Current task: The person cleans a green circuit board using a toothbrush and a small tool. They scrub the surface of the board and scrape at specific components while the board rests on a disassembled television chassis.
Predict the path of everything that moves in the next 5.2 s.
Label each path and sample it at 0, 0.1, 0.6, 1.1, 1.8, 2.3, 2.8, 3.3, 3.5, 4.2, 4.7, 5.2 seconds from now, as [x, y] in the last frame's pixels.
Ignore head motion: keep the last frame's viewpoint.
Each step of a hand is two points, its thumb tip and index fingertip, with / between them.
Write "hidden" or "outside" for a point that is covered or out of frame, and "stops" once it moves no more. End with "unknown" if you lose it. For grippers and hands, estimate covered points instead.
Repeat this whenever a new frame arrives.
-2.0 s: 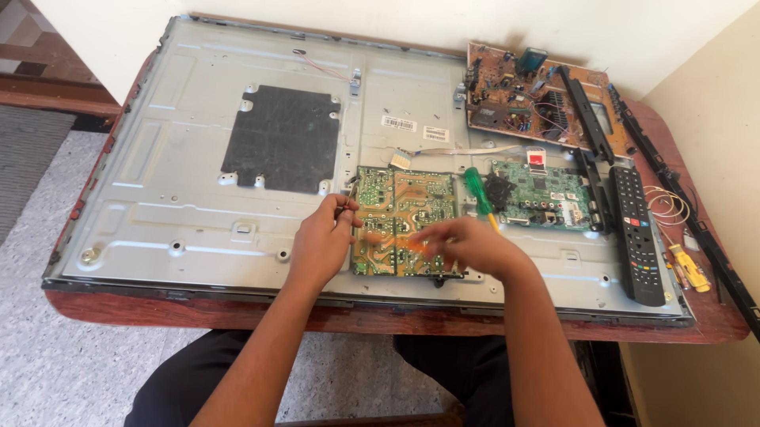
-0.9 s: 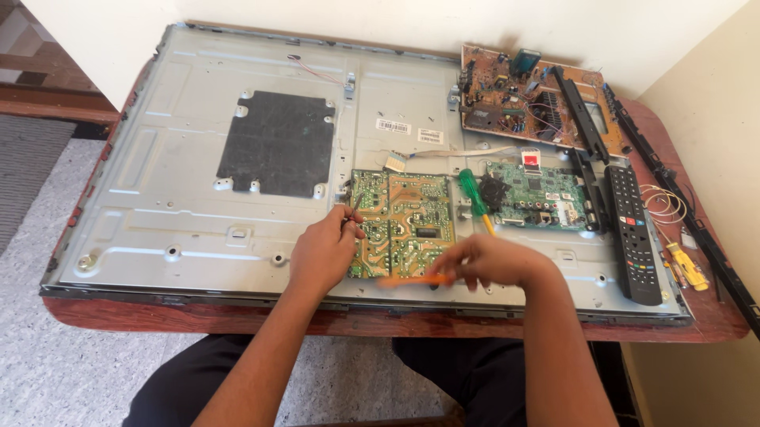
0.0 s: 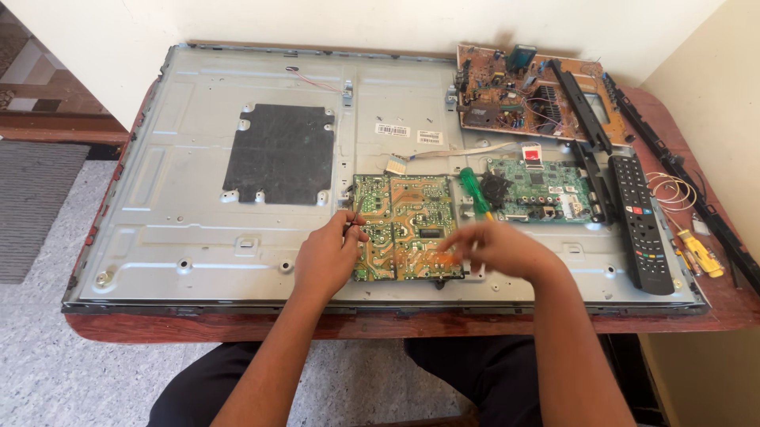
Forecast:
orange toothbrush: [444, 259] [439, 245] [445, 249] [427, 260] [540, 254] [531, 255] stops
small red and black screwdriver: [351, 221] [352, 223] [351, 225] [346, 213] [355, 220] [379, 228] [400, 228] [386, 239] [376, 240] [381, 238] stops
left hand: [356, 227]/[361, 228] [356, 228]/[361, 230] [359, 228]/[361, 225] [350, 218]/[351, 214] [377, 230]/[374, 217] [395, 247]/[378, 237] [366, 248]/[338, 238] [371, 266]/[344, 240] stops
right hand: [461, 263]/[442, 255] [462, 247]/[441, 240] [464, 253]/[442, 245] [451, 261]/[429, 257] [550, 262]/[541, 251] [419, 263]/[413, 241] [389, 259]/[388, 248] [383, 266]/[384, 254] stops

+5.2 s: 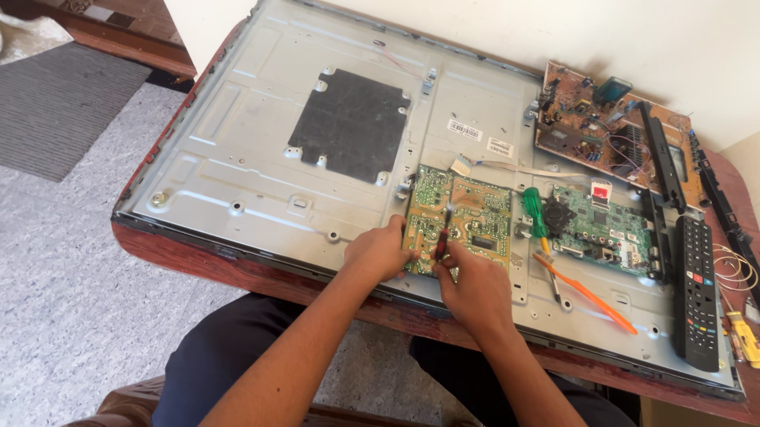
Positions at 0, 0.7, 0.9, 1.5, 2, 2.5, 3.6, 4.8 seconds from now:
small red and black screwdriver: [443, 240] [441, 241] [442, 239] [441, 249] [423, 248] [428, 249] [425, 239] [413, 244]
right hand: [436, 264]/[438, 255] [436, 267]/[441, 258] [437, 263]/[442, 255] [433, 269]/[435, 259] [431, 267]/[433, 258] [430, 266]/[430, 254] [428, 265]/[433, 257] [418, 267]/[421, 256]

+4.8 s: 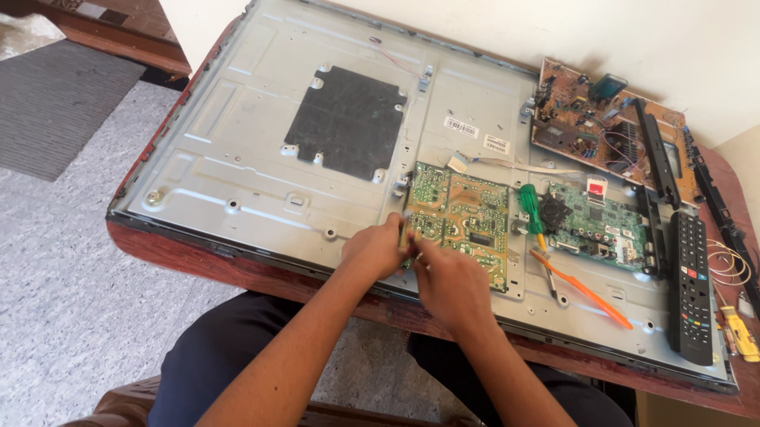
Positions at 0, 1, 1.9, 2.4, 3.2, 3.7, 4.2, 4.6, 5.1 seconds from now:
small red and black screwdriver: [411, 241] [471, 248] [440, 244] [413, 245] [420, 244] [417, 243] [420, 239] [409, 244] [409, 241]
left hand: [413, 246]/[398, 225] [417, 251]/[399, 228] [414, 251]/[398, 225] [416, 252]/[396, 223] [410, 251]/[396, 222] [411, 247]/[400, 223] [410, 249]/[400, 223] [409, 247]/[401, 227] [405, 240]/[401, 242]
right hand: [416, 263]/[419, 252] [440, 256]/[437, 232] [424, 255]/[426, 247] [421, 254]/[421, 247] [418, 256]/[418, 248] [417, 257]/[416, 246] [420, 252]/[422, 243] [410, 257]/[413, 248] [411, 252]/[414, 241]

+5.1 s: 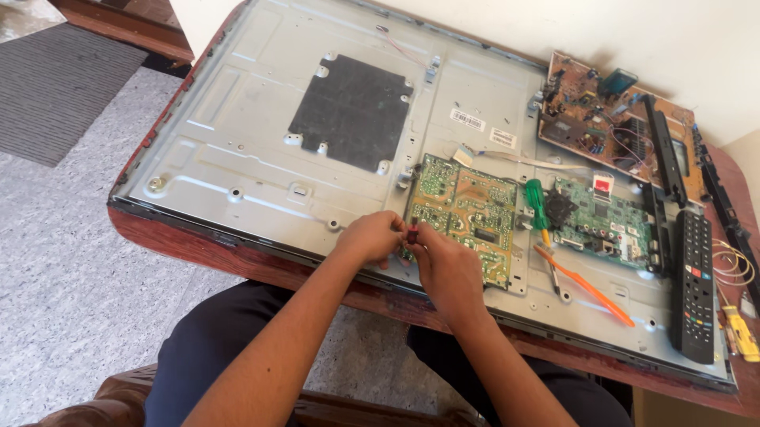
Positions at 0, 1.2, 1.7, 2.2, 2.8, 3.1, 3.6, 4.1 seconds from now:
small red and black screwdriver: [412, 234] [417, 235] [411, 232] [457, 229] [442, 237] [444, 237] [429, 234] [431, 232]
left hand: [407, 233]/[403, 235] [410, 239]/[402, 239] [406, 238]/[403, 236] [409, 244]/[403, 236] [415, 259]/[403, 233] stops
right hand: [413, 245]/[416, 234] [414, 244]/[416, 237] [414, 244]/[418, 234] [439, 247]/[442, 237] [433, 250]/[440, 243] [433, 250]/[439, 243] [429, 247]/[432, 236] [430, 246]/[434, 235]

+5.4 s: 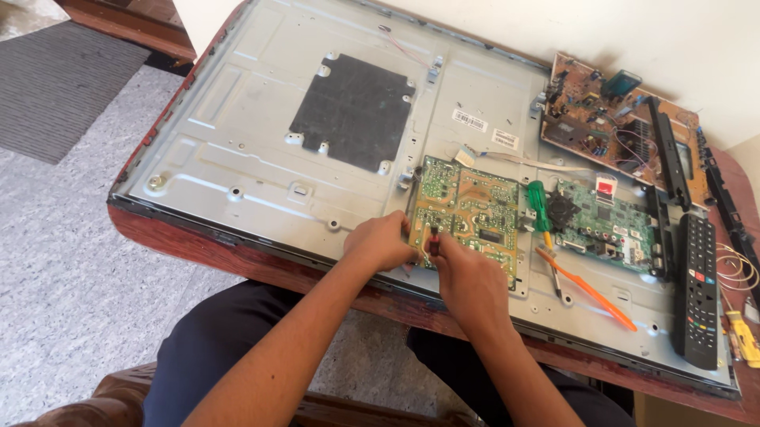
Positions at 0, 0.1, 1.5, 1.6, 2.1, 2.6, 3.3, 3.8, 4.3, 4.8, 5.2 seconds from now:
left hand: [418, 259]/[405, 234] [417, 260]/[404, 234] [451, 252]/[433, 247] [451, 254]/[433, 245] [446, 258]/[440, 241] [444, 252]/[438, 241] [446, 249]/[440, 235] [442, 248]/[437, 232] [442, 247]/[438, 230] [438, 246]/[438, 220] [440, 251]/[438, 236]
right hand: [433, 256]/[440, 245] [433, 252]/[441, 239] [450, 253]/[451, 226] [449, 254]/[449, 225] [459, 247]/[457, 225] [459, 247]/[457, 226] [456, 248]/[455, 225] stops

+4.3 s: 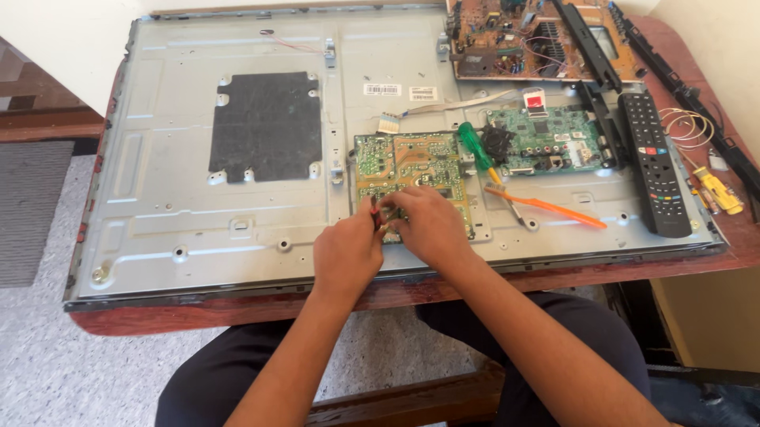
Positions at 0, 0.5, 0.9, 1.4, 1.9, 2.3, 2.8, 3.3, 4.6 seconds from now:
small red and black screwdriver: [375, 216] [372, 216] [369, 218] [366, 222] [371, 217] [368, 214] [366, 214] [362, 215] [329, 195]
left hand: [381, 230]/[372, 216] [378, 231]/[369, 206] [381, 235]/[374, 221] [379, 236]/[370, 223] [378, 231]/[370, 220] [379, 229]/[365, 212] [382, 227]/[372, 221] [374, 230]/[364, 214] [349, 207]/[337, 200]
right hand: [392, 225]/[386, 208] [391, 225]/[386, 208] [392, 227]/[385, 209] [392, 225]/[385, 208] [391, 224]/[386, 209] [391, 225]/[386, 209] [390, 226]/[386, 210] [388, 226]/[383, 210] [474, 201]/[466, 175]

